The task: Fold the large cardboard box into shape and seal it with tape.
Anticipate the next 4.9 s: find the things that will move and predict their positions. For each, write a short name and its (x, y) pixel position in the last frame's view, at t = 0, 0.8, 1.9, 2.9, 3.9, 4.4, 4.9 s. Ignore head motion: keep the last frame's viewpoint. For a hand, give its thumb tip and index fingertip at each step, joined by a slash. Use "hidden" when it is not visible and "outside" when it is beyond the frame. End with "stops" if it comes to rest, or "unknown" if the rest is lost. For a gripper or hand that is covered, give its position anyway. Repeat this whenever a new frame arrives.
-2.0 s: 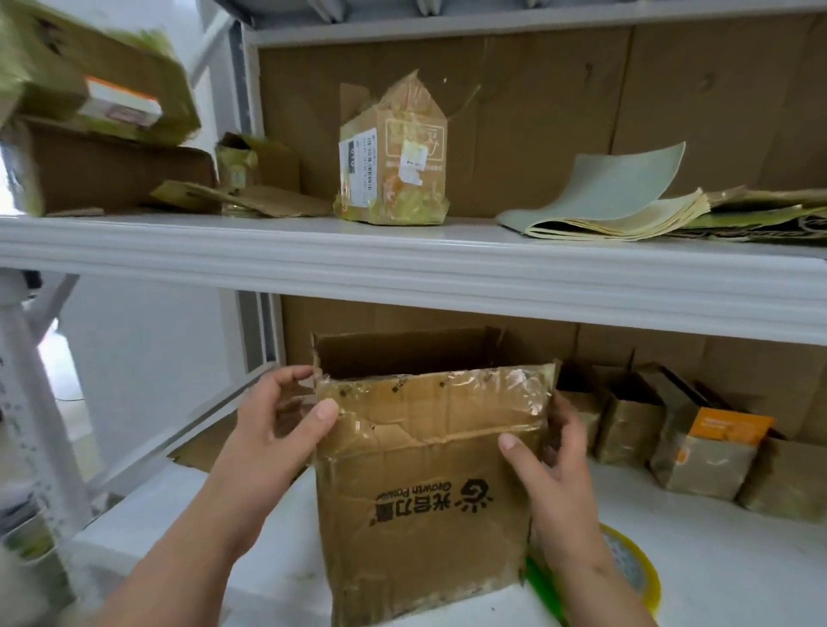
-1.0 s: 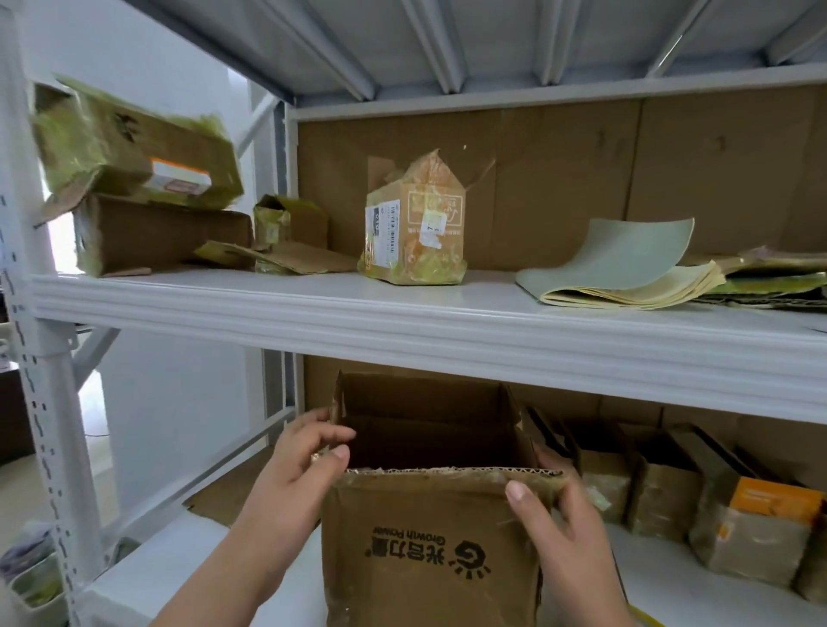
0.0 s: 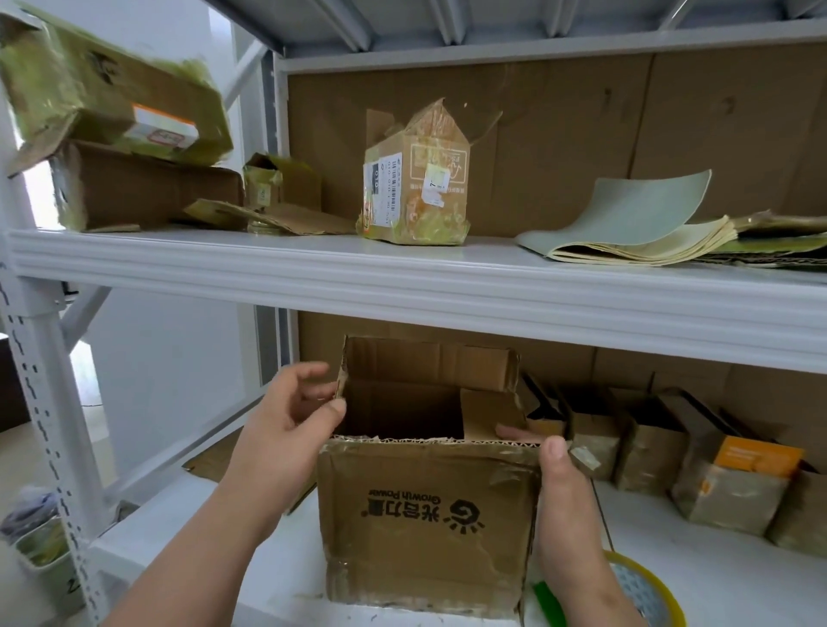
large Growth Power cardboard box: (426, 485) (428, 487) (438, 510) (444, 504) (428, 493) (424, 481) (420, 486)
left hand: (341, 393)/(343, 373) (367, 444)/(363, 400) (309, 440)/(320, 443) (330, 442)/(349, 429) (346, 444)/(311, 383) (350, 455)/(305, 337) (352, 430)/(377, 384)
right hand: (552, 431)/(499, 423) (557, 447)/(502, 440) (552, 461)/(541, 434) (534, 403)/(528, 370) (508, 466)/(519, 425) (503, 465)/(531, 359) (479, 428)/(478, 398)

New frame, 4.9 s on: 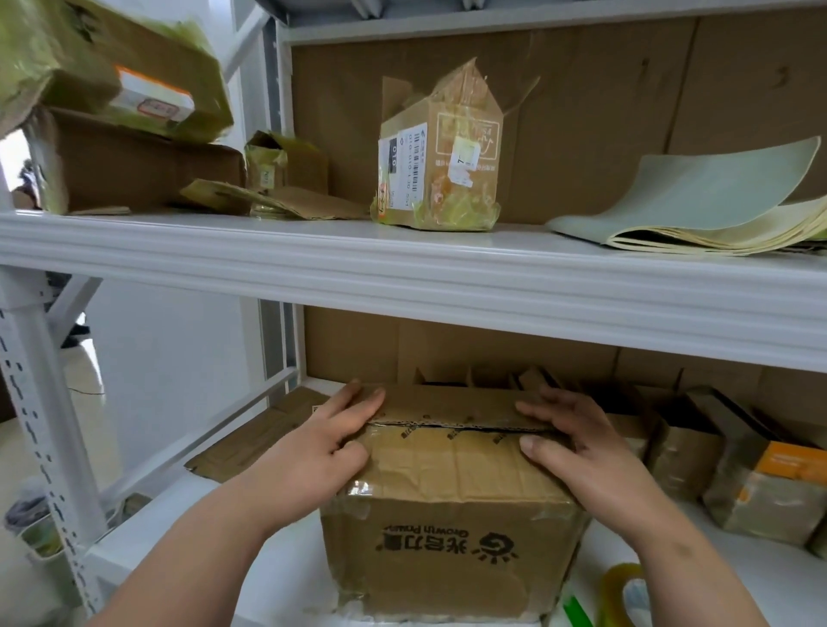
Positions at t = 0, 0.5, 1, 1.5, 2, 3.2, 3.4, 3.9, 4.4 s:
large Growth Power cardboard box: (446, 502) (451, 502) (452, 506) (447, 510) (450, 507) (477, 517) (473, 519) (449, 503) (449, 503)
yellow packing tape roll: (625, 597) (625, 597) (625, 597) (625, 597) (625, 597) (661, 616) (671, 625) (713, 581) (734, 584)
green utility knife: (576, 612) (576, 612) (576, 612) (576, 612) (576, 612) (576, 612) (576, 612) (619, 556) outside
left hand: (368, 436)/(396, 386) (419, 461)/(381, 383) (425, 502)/(383, 400) (394, 434)/(358, 397) (408, 426)/(365, 391) (493, 459)/(474, 426) (519, 482)/(501, 447) (636, 573)/(621, 505) (651, 595)/(641, 572)
right hand: (512, 437)/(509, 402) (518, 426)/(506, 399) (541, 444)/(526, 426) (545, 469)/(539, 409) (534, 478)/(541, 416) outside/(629, 622) outside/(639, 621) (700, 608)/(695, 583) (726, 623)/(721, 594)

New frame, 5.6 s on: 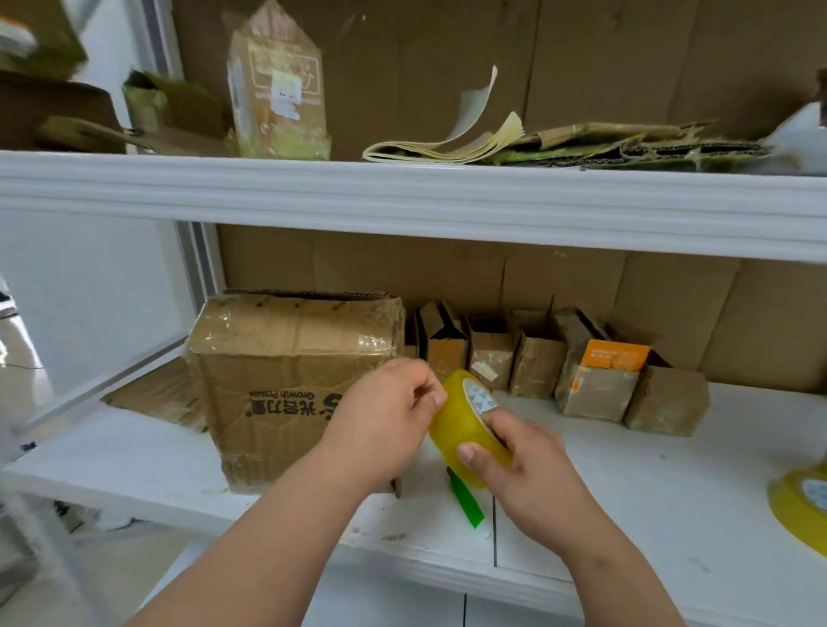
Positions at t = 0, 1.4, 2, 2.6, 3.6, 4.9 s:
large Growth Power cardboard box: (297, 381) (297, 381) (297, 381) (297, 381) (297, 381) (291, 399)
yellow packing tape roll: (468, 427) (348, 270) (347, 297) (332, 304) (327, 323) (332, 336)
left hand: (443, 388)/(443, 402) (177, 258)/(187, 265) (215, 284)/(224, 292) (202, 303)/(205, 318) (171, 317)/(178, 332) (189, 325)/(187, 331)
right hand: (455, 441)/(471, 447) (352, 310)/(366, 247) (341, 341)/(360, 284) (336, 339)/(352, 313) (319, 359)/(369, 350) (324, 393)/(372, 366)

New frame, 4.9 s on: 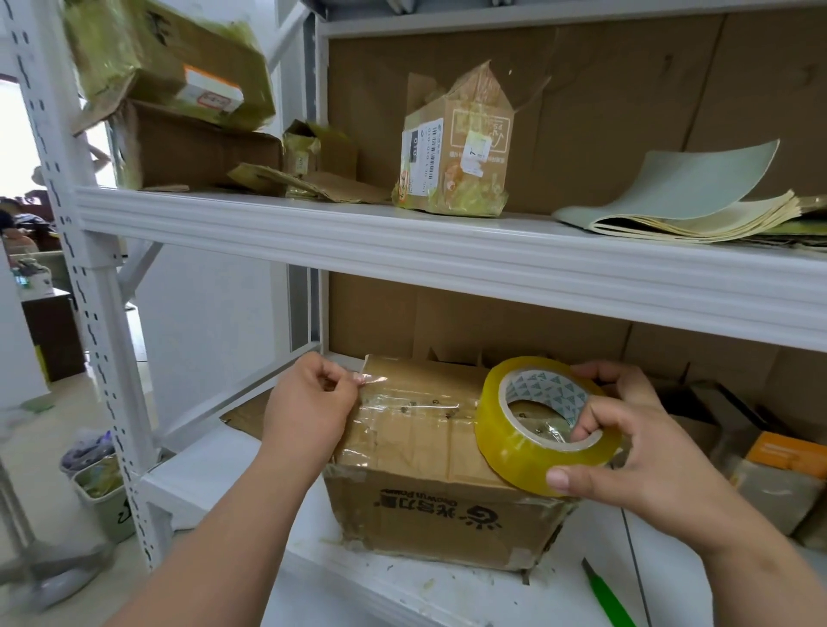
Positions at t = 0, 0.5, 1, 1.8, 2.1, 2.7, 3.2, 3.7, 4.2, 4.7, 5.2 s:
large Growth Power cardboard box: (442, 465) (438, 464) (444, 467) (447, 469) (449, 479) (462, 471) (476, 469) (476, 470) (486, 467) (473, 446) (499, 473)
yellow packing tape roll: (545, 424) (547, 422) (550, 418) (561, 434) (562, 435) (688, 412) (704, 466) (676, 495) (668, 507) (657, 502) (629, 501)
left hand: (354, 375)/(353, 381) (350, 383)/(338, 373) (383, 388)/(365, 371) (402, 364)/(386, 342) (416, 371)/(383, 345) (403, 372)/(378, 350) (418, 382)/(375, 349) (420, 388)/(370, 353) (490, 404)/(419, 355) (588, 434)/(515, 369) (554, 443)/(552, 388)
right hand: (553, 498)/(568, 456) (558, 494)/(564, 450) (556, 482)/(562, 439) (602, 520)/(564, 416) (590, 499)/(586, 447) (718, 379)/(692, 395) (695, 394)/(681, 410) (673, 435)/(672, 452) (659, 441)/(674, 469) (668, 443)/(660, 464) (652, 473)/(639, 447)

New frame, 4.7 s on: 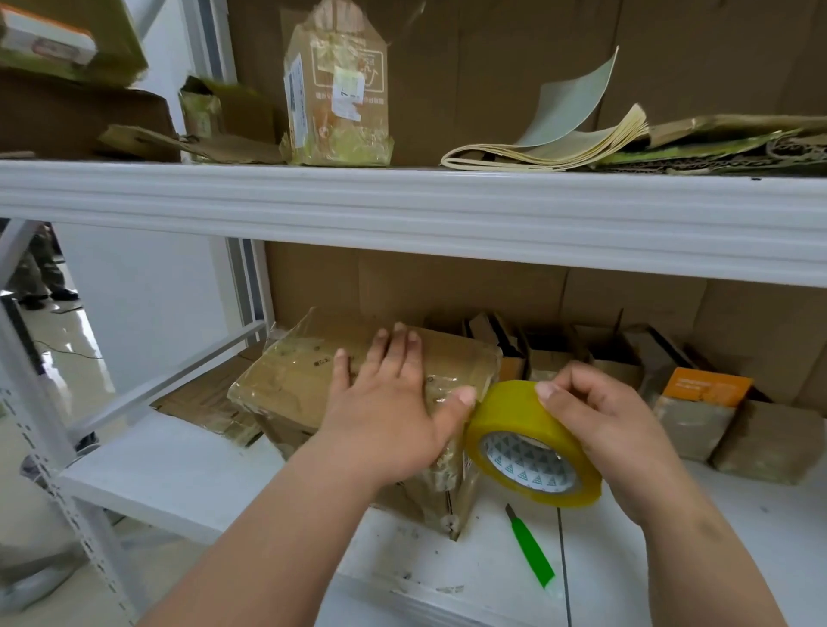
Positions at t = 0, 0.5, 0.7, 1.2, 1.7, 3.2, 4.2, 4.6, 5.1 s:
large Growth Power cardboard box: (368, 407) (404, 432) (388, 425) (381, 409) (395, 398) (396, 381) stops
yellow packing tape roll: (532, 443) (509, 446) (471, 442) (446, 455) (437, 501) (445, 497) (446, 498) (449, 499) (420, 516)
green utility knife: (531, 549) (531, 549) (531, 549) hidden hidden (481, 422) (448, 417) (465, 408) (496, 479)
left hand: (471, 384)/(414, 326) (451, 396)/(457, 342) (422, 373)/(444, 337) (393, 380)/(423, 334) (372, 399)/(373, 364) (426, 436)/(430, 436) (419, 427)/(427, 437) (420, 439)/(429, 447) (412, 455)/(420, 464)
right hand: (541, 385)/(541, 406) (531, 416)/(522, 391) (504, 418)/(496, 388) (468, 468)/(444, 440) (443, 497)/(427, 484) (458, 414)/(452, 400) (429, 403)/(432, 408) (453, 400)/(461, 406) (508, 481)/(494, 469)

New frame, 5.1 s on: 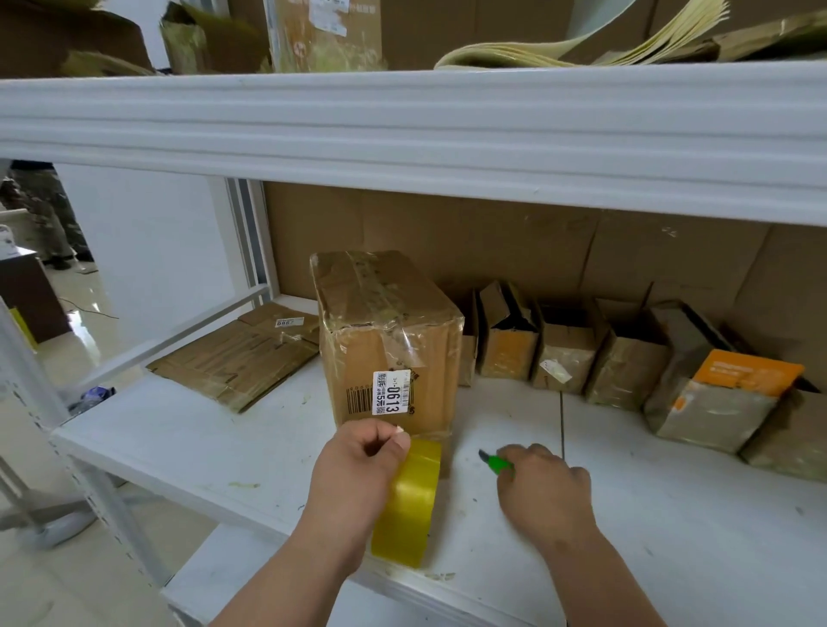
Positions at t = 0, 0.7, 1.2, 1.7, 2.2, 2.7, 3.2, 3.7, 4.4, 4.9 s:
large Growth Power cardboard box: (388, 349) (374, 349) (372, 346) (374, 347) (369, 358) stops
yellow packing tape roll: (407, 502) (359, 453) (362, 440) (340, 427) (337, 420) (325, 400) (357, 457) (424, 419) (471, 372) (531, 325)
green utility knife: (496, 463) (504, 487) stops
left hand: (403, 434)/(410, 445) (368, 381)/(362, 397) (364, 377)/(364, 389) (344, 358)/(345, 370) (339, 351)/(338, 370) (292, 317)/(300, 326) (238, 337)/(237, 343) (256, 323)/(254, 305) (273, 287)/(265, 289) (240, 289)/(207, 269)
right hand: (510, 464)/(495, 450) (394, 327)/(405, 300) (398, 355)/(405, 300) (414, 338)/(405, 303) (406, 341)/(408, 281) (289, 487)/(331, 424) (353, 509)/(399, 487) (403, 419)/(441, 421) (512, 379)/(466, 341) (586, 283)/(526, 275)

